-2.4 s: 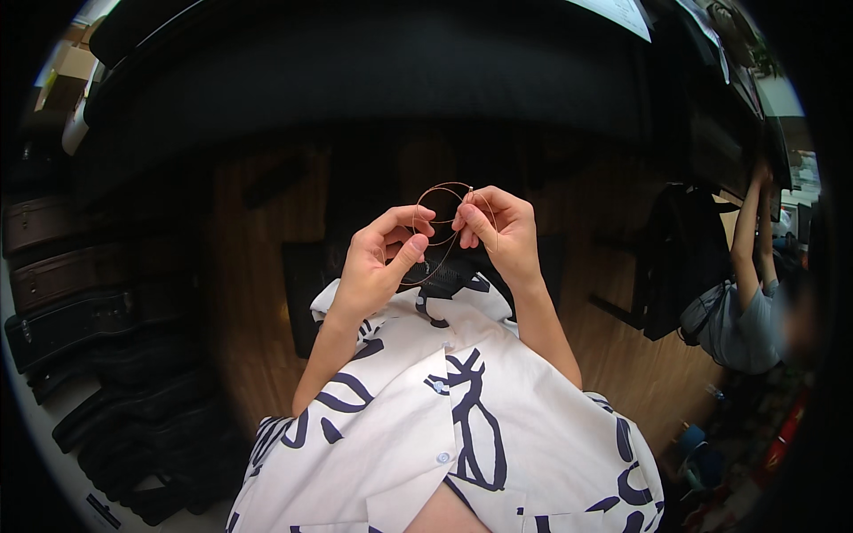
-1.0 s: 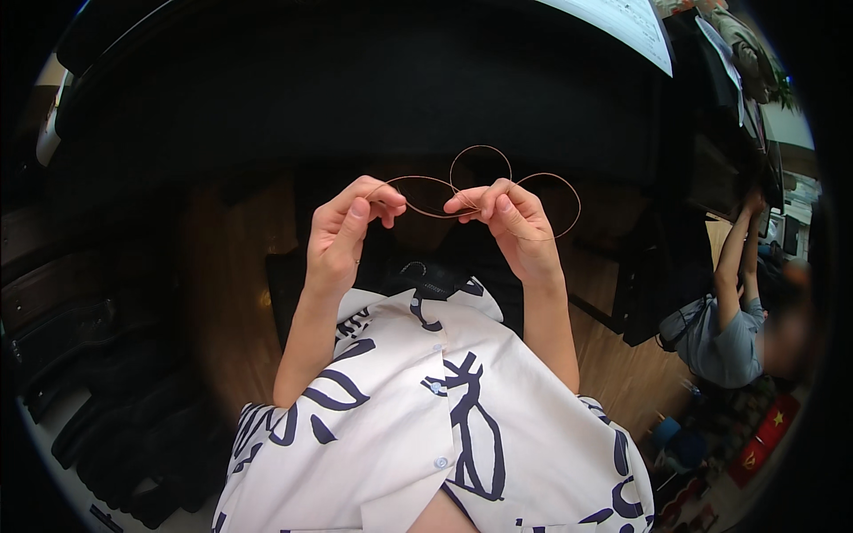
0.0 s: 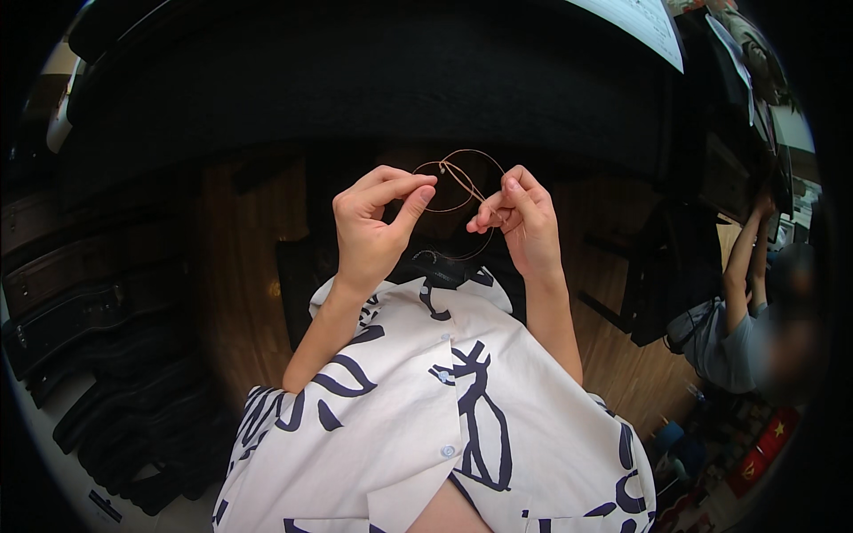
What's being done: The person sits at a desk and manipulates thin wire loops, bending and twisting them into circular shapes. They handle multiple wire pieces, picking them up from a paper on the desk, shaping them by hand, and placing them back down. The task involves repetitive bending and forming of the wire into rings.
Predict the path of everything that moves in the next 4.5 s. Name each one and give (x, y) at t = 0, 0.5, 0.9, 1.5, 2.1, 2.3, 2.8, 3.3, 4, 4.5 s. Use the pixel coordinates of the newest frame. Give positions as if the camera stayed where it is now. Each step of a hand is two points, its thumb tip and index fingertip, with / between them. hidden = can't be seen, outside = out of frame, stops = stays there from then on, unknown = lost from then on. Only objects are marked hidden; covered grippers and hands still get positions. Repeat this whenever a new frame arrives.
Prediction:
copper-colored guitar string: (461, 180) (424, 181) (371, 218) (367, 216) (339, 204) (219, 202) outside outside outside outside
left hand: (429, 190)/(433, 179) (355, 179)/(353, 171) (223, 207)/(208, 188) (242, 201)/(249, 196) (145, 194)/(151, 196) (44, 178)/(46, 171) unknown
right hand: (514, 175)/(508, 193) (565, 173)/(557, 187) (638, 176)/(632, 175) (668, 165)/(663, 156) (646, 173)/(648, 159) (584, 190)/(575, 192) (507, 120)/(495, 156) unknown

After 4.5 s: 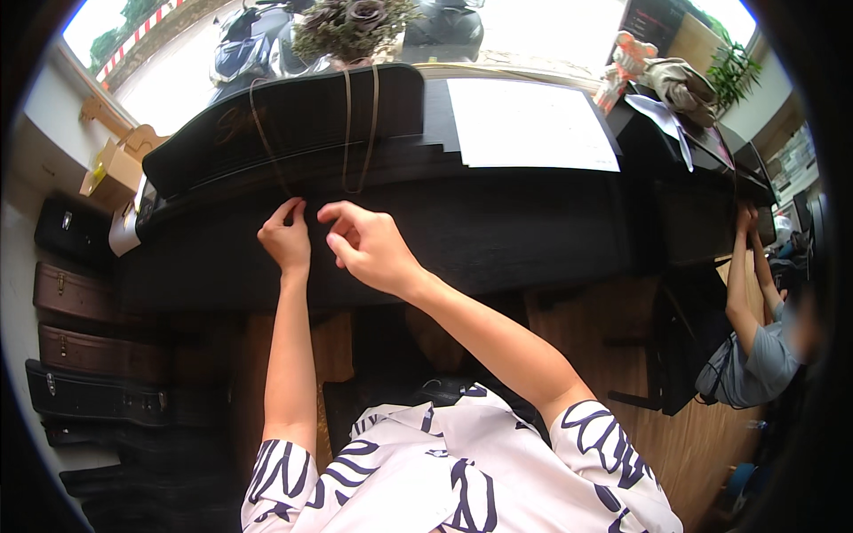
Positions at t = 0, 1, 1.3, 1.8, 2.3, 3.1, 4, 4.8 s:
copper-colored guitar string: (255, 113) (296, 95) stops
silver guitar string: hidden hidden hidden hidden hidden (545, 125) (535, 130) (508, 111)
left hand: (301, 200)/(296, 196) (310, 221)/(309, 217) (441, 179)/(451, 168) (488, 85)/(489, 83) (485, 87)/(484, 87) (540, 145)/(536, 115) (510, 143)/(508, 141) (496, 107)/(501, 100)
right hand: (335, 235)/(326, 220) (508, 122)/(505, 122) (508, 126)/(506, 126) (514, 85)/(514, 89) (572, 86)/(568, 85) (556, 127)/(557, 124) (549, 123)/(553, 123) (519, 101)/(522, 103)

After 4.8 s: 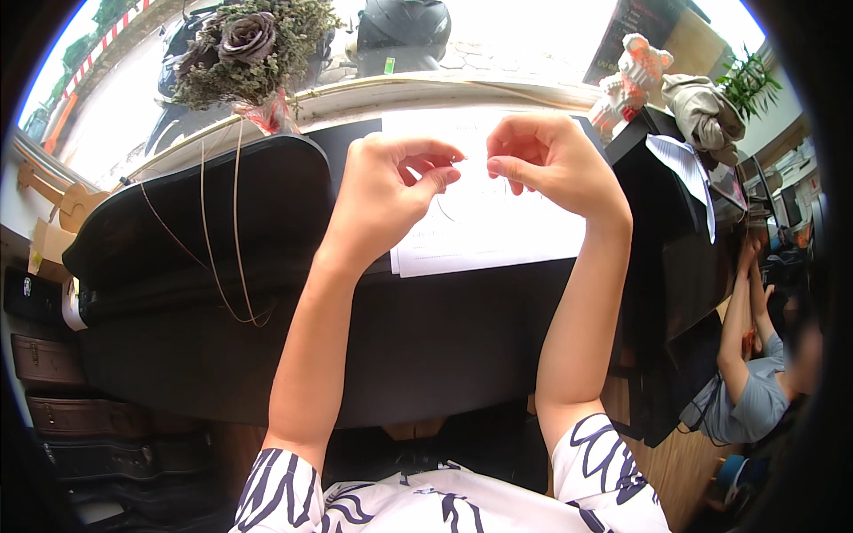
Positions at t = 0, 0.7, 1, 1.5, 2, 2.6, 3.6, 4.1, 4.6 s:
silver guitar string: (469, 180) (472, 171) (474, 176) (475, 173) (479, 203) (497, 198) (516, 339) (478, 475) (457, 482)
left hand: (451, 174)/(459, 159) (463, 170)/(463, 165) (460, 172)/(464, 170) (462, 173)/(464, 173) (469, 187)/(468, 189) (477, 192)/(487, 184) (505, 310)/(519, 297) (466, 475)/(471, 457) (419, 490)/(438, 473)
right hand: (488, 163)/(492, 164) (502, 151)/(501, 161) (504, 156)/(510, 180) (486, 159)/(477, 177) (487, 201)/(490, 218) (500, 161)/(502, 182) (542, 315)/(522, 311) (510, 472)/(489, 474) (497, 466)/(475, 473)

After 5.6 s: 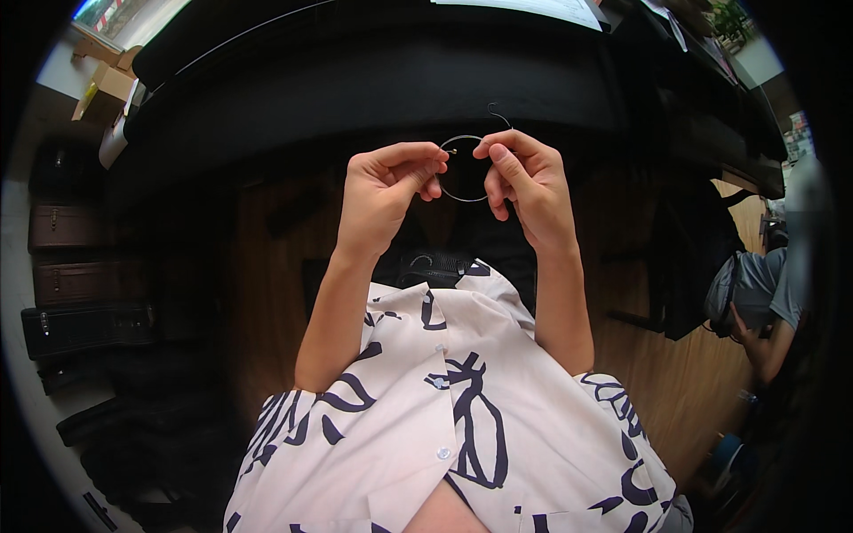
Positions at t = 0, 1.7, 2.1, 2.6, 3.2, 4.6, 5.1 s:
silver guitar string: (465, 167) (457, 169) (445, 175) (447, 167) (453, 148) (464, 189) (422, 209)
thin silver guitar string: hidden hidden hidden hidden (451, 206) (499, 167) (512, 211)
left hand: (436, 161)/(446, 151) (439, 169)/(439, 146) (438, 177)/(439, 174) (442, 175)/(444, 173) (431, 169)/(433, 172) (431, 196)/(440, 192) (360, 223)/(366, 209)
right hand: (492, 143)/(475, 155) (482, 202)/(474, 215) (472, 206)/(468, 217) (472, 184)/(469, 190) (472, 182)/(467, 187) (515, 189)/(508, 183) (556, 240)/(537, 230)

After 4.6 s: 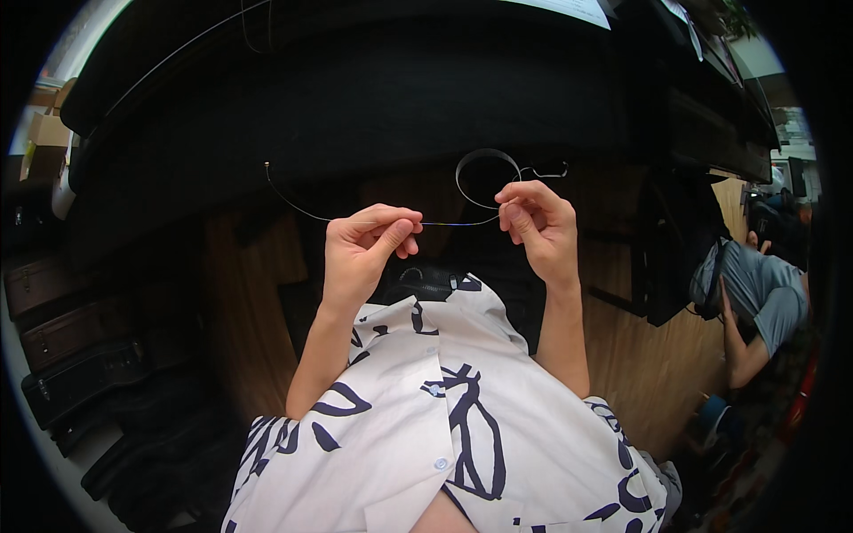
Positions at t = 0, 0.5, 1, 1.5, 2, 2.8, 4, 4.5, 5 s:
silver guitar string: (450, 224) (419, 304) (273, 413) (175, 147) (41, 125) (172, 57) outside stops
thin silver guitar string: (488, 179) (505, 244) hidden hidden hidden hidden hidden hidden hidden
left hand: (411, 221)/(420, 213) (335, 273)/(339, 253) (145, 336)/(148, 325) (176, 302)/(182, 302) (133, 209)/(124, 199) (182, 102)/(184, 95) unknown
right hand: (505, 204)/(498, 198) (551, 275)/(531, 262) (625, 187)/(608, 193) unknown

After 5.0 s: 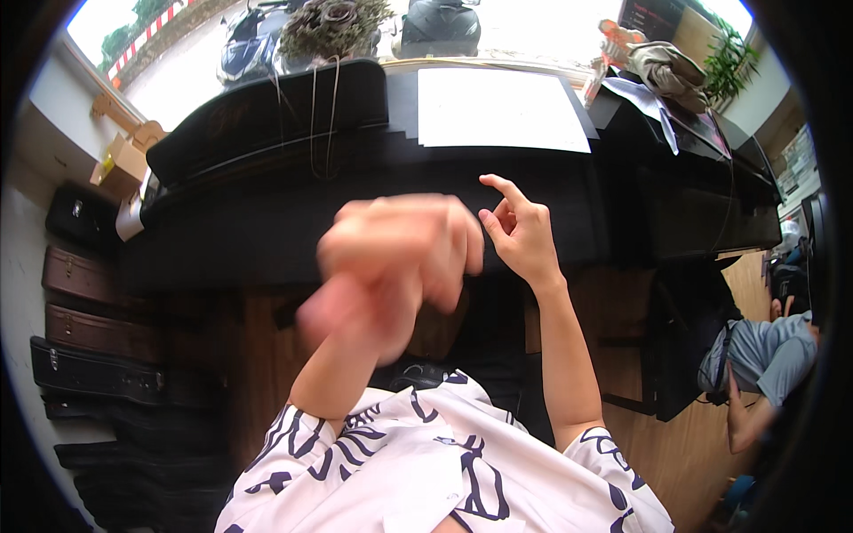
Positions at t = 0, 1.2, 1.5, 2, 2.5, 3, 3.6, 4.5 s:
thin silver guitar string: hidden (468, 225) (457, 264) (442, 286) (461, 304) (466, 307) (465, 300) (472, 303)
left hand: (389, 272)/(427, 293) (459, 248)/(462, 243) (457, 294)/(459, 289) (440, 308)/(439, 296) (450, 315)/(450, 308) (447, 305)/(449, 297) (433, 285)/(433, 286) (450, 318)/(464, 308)
right hand: (484, 214)/(483, 182) (481, 251)/(480, 238) (473, 277)/(473, 277) (483, 297)/(478, 294) (465, 308)/(473, 295) (486, 293)/(476, 297) (489, 291)/(478, 296) (492, 290)/(484, 293)

